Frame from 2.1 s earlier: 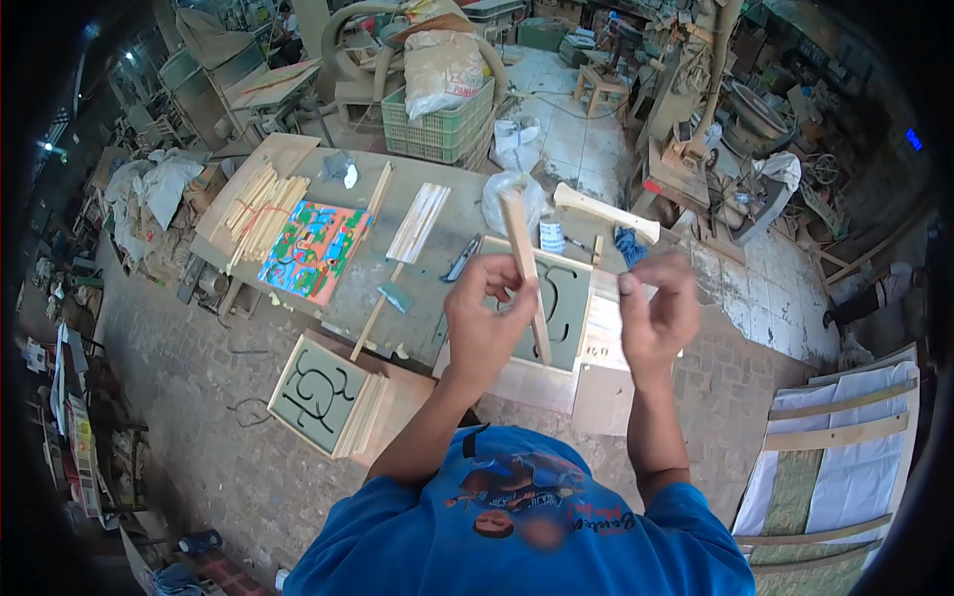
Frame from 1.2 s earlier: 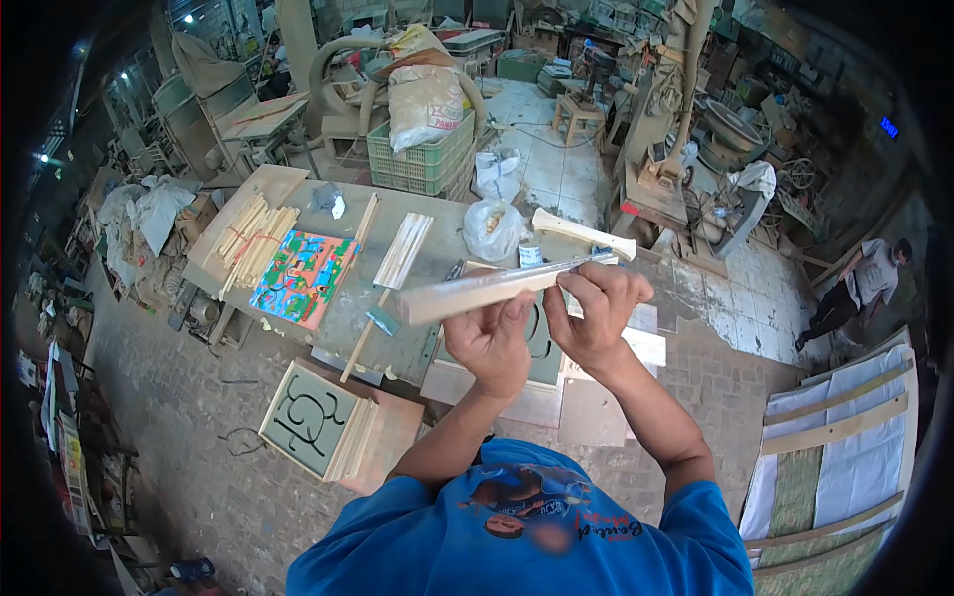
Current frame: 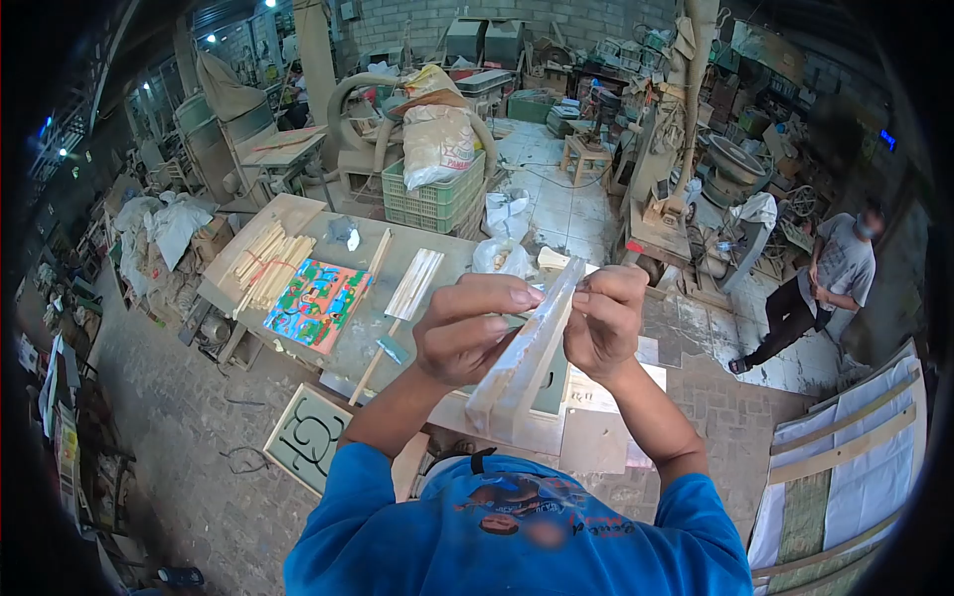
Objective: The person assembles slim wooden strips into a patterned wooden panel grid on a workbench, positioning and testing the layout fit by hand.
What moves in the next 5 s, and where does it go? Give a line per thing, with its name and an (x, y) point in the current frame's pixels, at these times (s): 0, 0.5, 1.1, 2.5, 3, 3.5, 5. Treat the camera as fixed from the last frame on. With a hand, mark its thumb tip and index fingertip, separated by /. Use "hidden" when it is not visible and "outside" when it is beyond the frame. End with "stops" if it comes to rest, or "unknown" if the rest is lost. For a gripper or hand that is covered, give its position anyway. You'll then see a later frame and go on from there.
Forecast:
slim pale wooden strip: (517, 341) (480, 252) (386, 326) (406, 360) (410, 361) (414, 363) (462, 339)
slim pale wooden strip: (535, 350) (527, 302) (637, 336) (568, 366) stops
left hand: (542, 338)/(497, 319) (512, 270)/(439, 238) (369, 311)/(364, 304) (396, 328)/(395, 326) (401, 330)/(400, 329) (405, 333)/(404, 331) (468, 321)/(468, 314)
right hand: (552, 304)/(576, 299) (573, 278)/(590, 273) (637, 339)/(636, 338) (566, 365)/(573, 364) (565, 364)/(572, 364) (566, 363)/(572, 363) (587, 368)/(582, 387)

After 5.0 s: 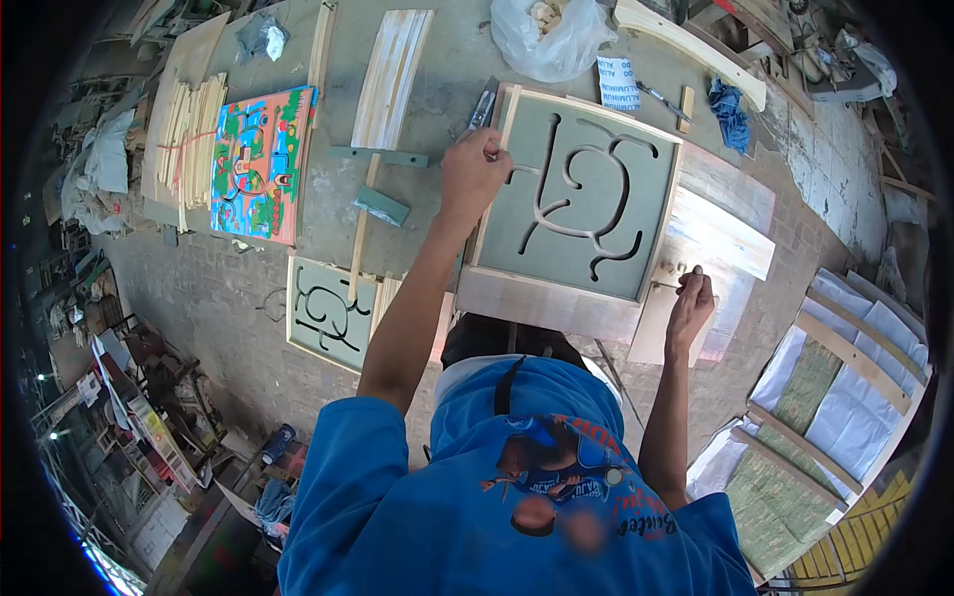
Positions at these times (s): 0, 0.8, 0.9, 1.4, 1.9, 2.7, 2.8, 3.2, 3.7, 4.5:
left hand: (501, 154)/(499, 139) (495, 154)/(492, 144) (495, 154)/(491, 145) (431, 195)/(426, 182) (467, 293)/(459, 287) (479, 306)/(468, 293) (479, 306)/(468, 292) (476, 303)/(462, 291) (473, 282)/(459, 267) (472, 272)/(451, 259)
right hand: (700, 268)/(684, 285) (685, 253)/(668, 267) (679, 250)/(663, 265) (594, 258)/(597, 244) (511, 294)/(516, 280) (515, 286)/(515, 279) (515, 286)/(514, 279) (515, 289)/(512, 277) (672, 311)/(665, 303) (638, 322)/(636, 304)

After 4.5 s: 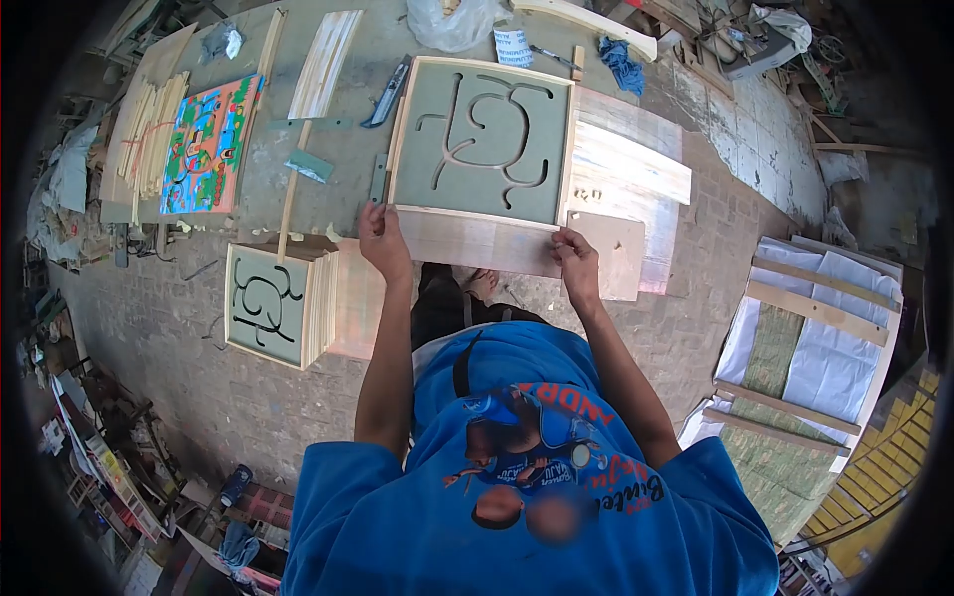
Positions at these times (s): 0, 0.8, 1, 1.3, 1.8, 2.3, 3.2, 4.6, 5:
slim pale wooden strip: (401, 131) (400, 132) (399, 133) (396, 132) (396, 133) (393, 133) (398, 131) (402, 103) (405, 103)
left hand: (389, 209)/(370, 202) (389, 209)/(373, 203) (389, 211)/(370, 204) (387, 212)/(365, 203) (386, 211)/(366, 202) (387, 211)/(365, 202) (390, 213)/(363, 200) (405, 79)/(400, 70) (407, 82)/(401, 71)
right hand: (560, 245)/(556, 231) (501, 205)/(492, 191) (434, 199)/(419, 191) (409, 201)/(398, 197) (414, 205)/(398, 200) (412, 206)/(397, 200) (408, 207)/(394, 199) (458, 64)/(451, 48) (458, 64)/(450, 51)

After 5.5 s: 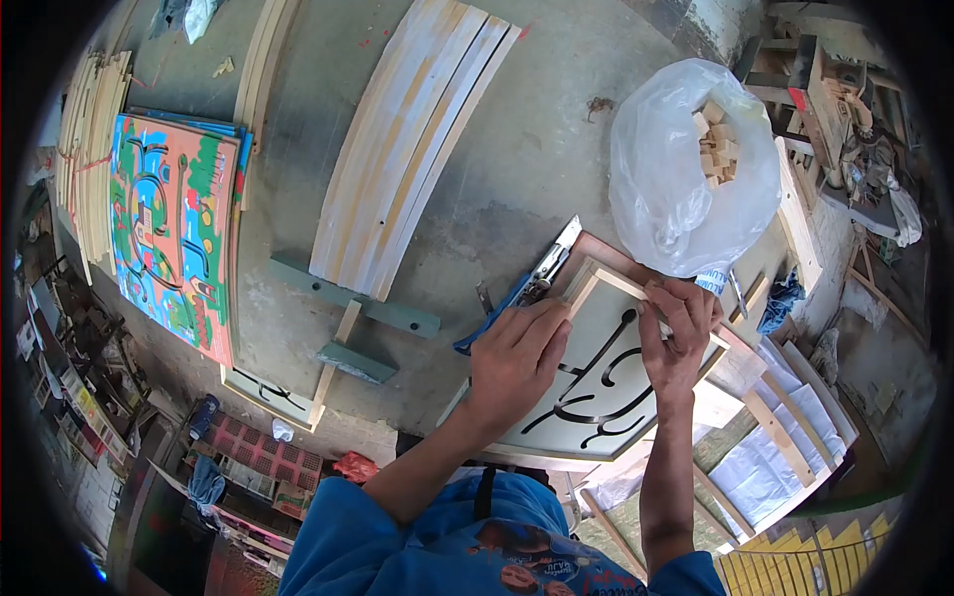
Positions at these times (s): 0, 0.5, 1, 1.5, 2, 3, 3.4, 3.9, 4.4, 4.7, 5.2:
slim pale wooden strip: (540, 343) (539, 343) (538, 343) (513, 369) (513, 369) (513, 369) (513, 369) (513, 369) hidden hidden hidden
slim pale wooden strip: (675, 405) (675, 405) (675, 405) (675, 405) (675, 405) (672, 386) (667, 385) (663, 384) (653, 394) stops
right hand: (645, 308)/(651, 292) (645, 310)/(650, 292) (659, 317)/(669, 290) (765, 395)/(751, 382) (729, 378)/(735, 367) (707, 389)/(713, 386) (706, 387)/(716, 381) (706, 388)/(715, 381) (685, 468)/(682, 461) (619, 475)/(616, 469) (601, 471)/(603, 465)

